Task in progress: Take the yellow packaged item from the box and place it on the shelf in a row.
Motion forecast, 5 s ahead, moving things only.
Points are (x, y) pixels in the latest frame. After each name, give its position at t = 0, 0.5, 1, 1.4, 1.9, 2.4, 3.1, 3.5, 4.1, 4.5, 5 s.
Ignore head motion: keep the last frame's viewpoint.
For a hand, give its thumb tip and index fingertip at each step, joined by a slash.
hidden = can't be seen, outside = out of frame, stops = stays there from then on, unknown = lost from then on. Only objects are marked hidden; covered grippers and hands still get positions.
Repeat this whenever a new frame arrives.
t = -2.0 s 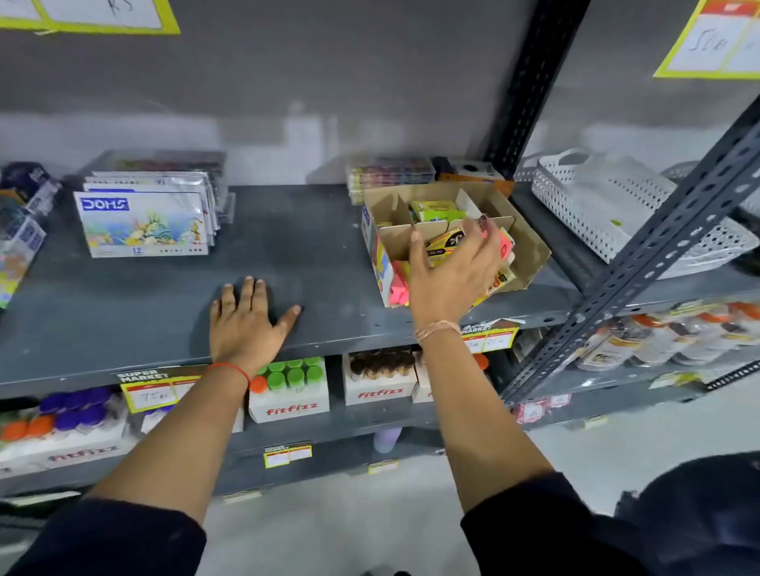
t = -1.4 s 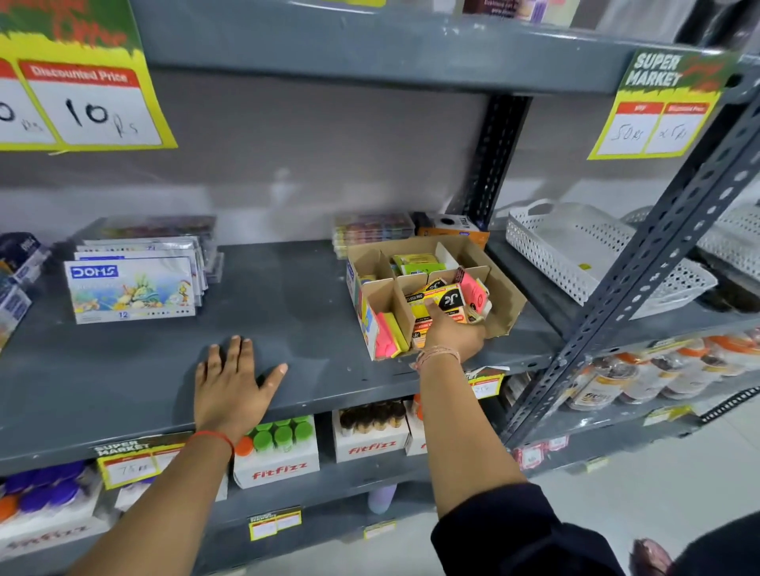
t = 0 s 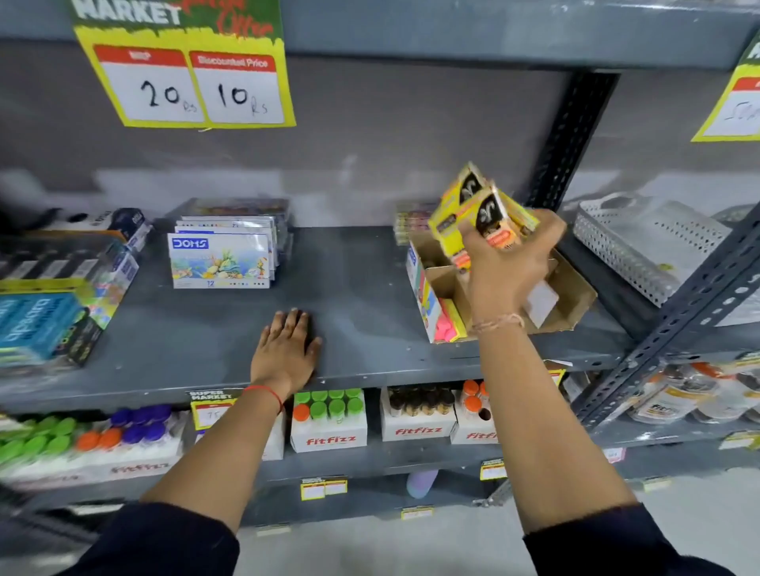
orange sticky note pack: (489, 221) (388, 318) (386, 323) (391, 320) (382, 310) (382, 300) (381, 300) (328, 261) (306, 296) (313, 294) (313, 294)
yellow sticky note pack: hidden hidden hidden (372, 290) (362, 283) (362, 283) (362, 283) (362, 283) (362, 283) (365, 286) (336, 241)
left hand: (318, 333)/(303, 308) (304, 333)/(292, 307) (305, 335)/(294, 308) (304, 336)/(293, 309) (305, 336)/(294, 309) (305, 335)/(294, 308) (305, 335)/(294, 308) (291, 331)/(279, 304) (291, 332)/(277, 306) (292, 332)/(277, 306) (276, 333)/(274, 308)
right hand: (466, 222)/(517, 218) (389, 300)/(425, 328) (394, 306)/(436, 341) (388, 312)/(421, 316) (401, 349)/(400, 348) (405, 302)/(412, 306) (387, 302)/(378, 293) (332, 247)/(338, 257) (309, 306)/(311, 293) (386, 296)/(388, 291) (365, 230)/(360, 231)

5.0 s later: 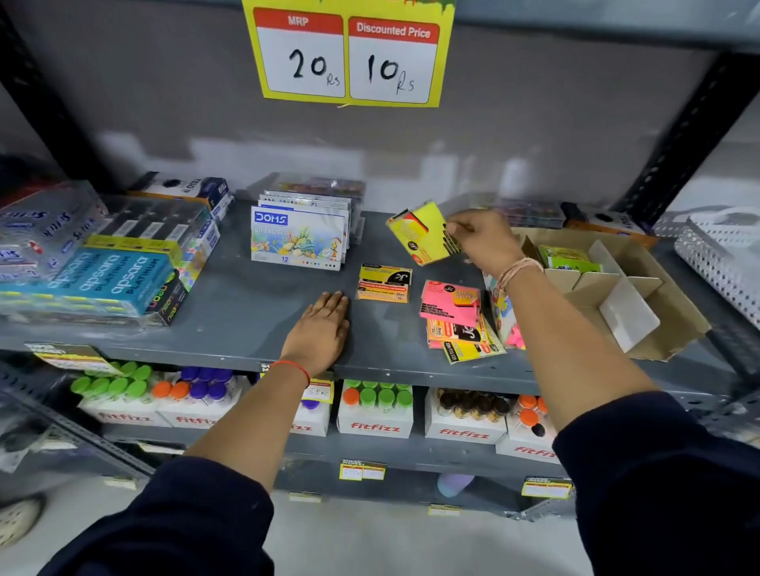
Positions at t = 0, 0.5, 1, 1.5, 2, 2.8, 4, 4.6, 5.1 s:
yellow sticky note pack: (423, 233) (374, 330) (380, 333) stops
pink sticky note pack: (450, 302) (450, 302) (450, 302) (449, 251) (444, 281) stops
orange sticky note pack: (454, 331) (454, 331) (454, 331) (454, 331) (454, 331) (402, 263) (385, 280) stops
yellow sticky note pack: (473, 347) (473, 347) (473, 347) (473, 347) (473, 347) (473, 347) (455, 339) (449, 344) (388, 321)
right hand: (450, 223)/(443, 223) (392, 344)/(383, 352) (440, 313)/(436, 273) (445, 278)/(440, 244) (430, 295)/(426, 256) (387, 281)/(389, 249) (456, 361)/(433, 294) (443, 354)/(430, 313) (401, 347)/(385, 295)

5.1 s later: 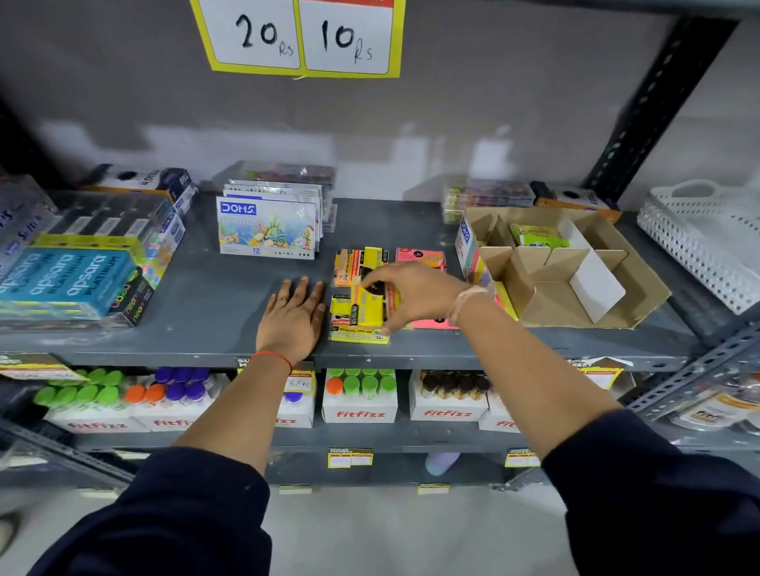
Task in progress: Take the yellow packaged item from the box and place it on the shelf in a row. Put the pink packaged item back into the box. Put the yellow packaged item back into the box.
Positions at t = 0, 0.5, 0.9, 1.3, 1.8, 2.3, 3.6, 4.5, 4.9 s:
pink sticky note pack: (420, 261) (420, 261) (420, 261) (420, 261) (420, 261) (427, 277) hidden hidden hidden
yellow sticky note pack: (366, 308) (360, 316) (360, 316) (360, 316) (360, 316) (360, 316) (360, 316) (360, 319) (392, 286)
pink sticky note pack: (435, 319) (435, 319) (437, 313) (428, 231) (421, 250) (424, 259) (558, 300) (558, 307) (558, 307)
right hand: (380, 332)/(362, 282) (418, 308)/(406, 267) (436, 341)/(427, 306) (429, 266)/(418, 235) (431, 289)/(413, 251) (419, 284)/(427, 233) (563, 272)/(564, 275) (369, 349)/(374, 302) (394, 321)/(407, 275)

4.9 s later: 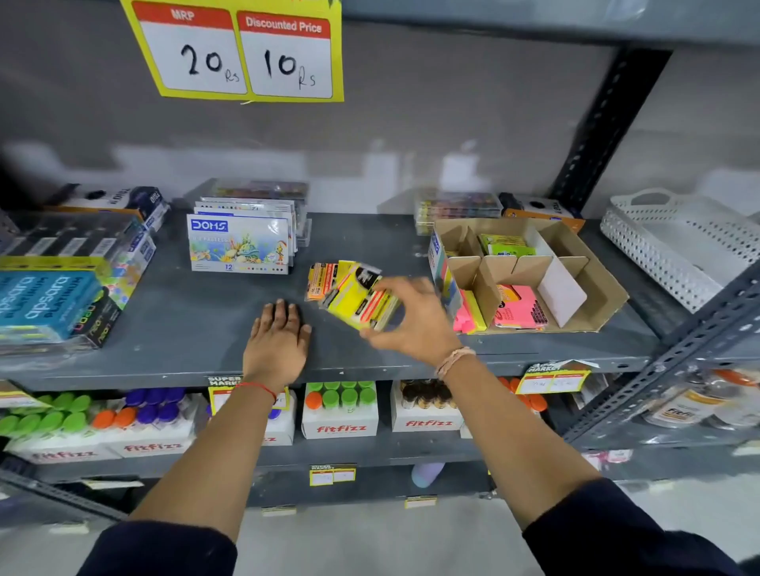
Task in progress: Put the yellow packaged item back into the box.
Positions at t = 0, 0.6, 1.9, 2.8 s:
orange sticky note pack: (329, 280) (329, 280) (338, 282) (515, 292)
yellow sticky note pack: (361, 298) (517, 293) (523, 295) hidden
right hand: (363, 332)/(375, 287) (493, 304)/(525, 298) (345, 306)/(345, 247) (493, 288)/(519, 299)

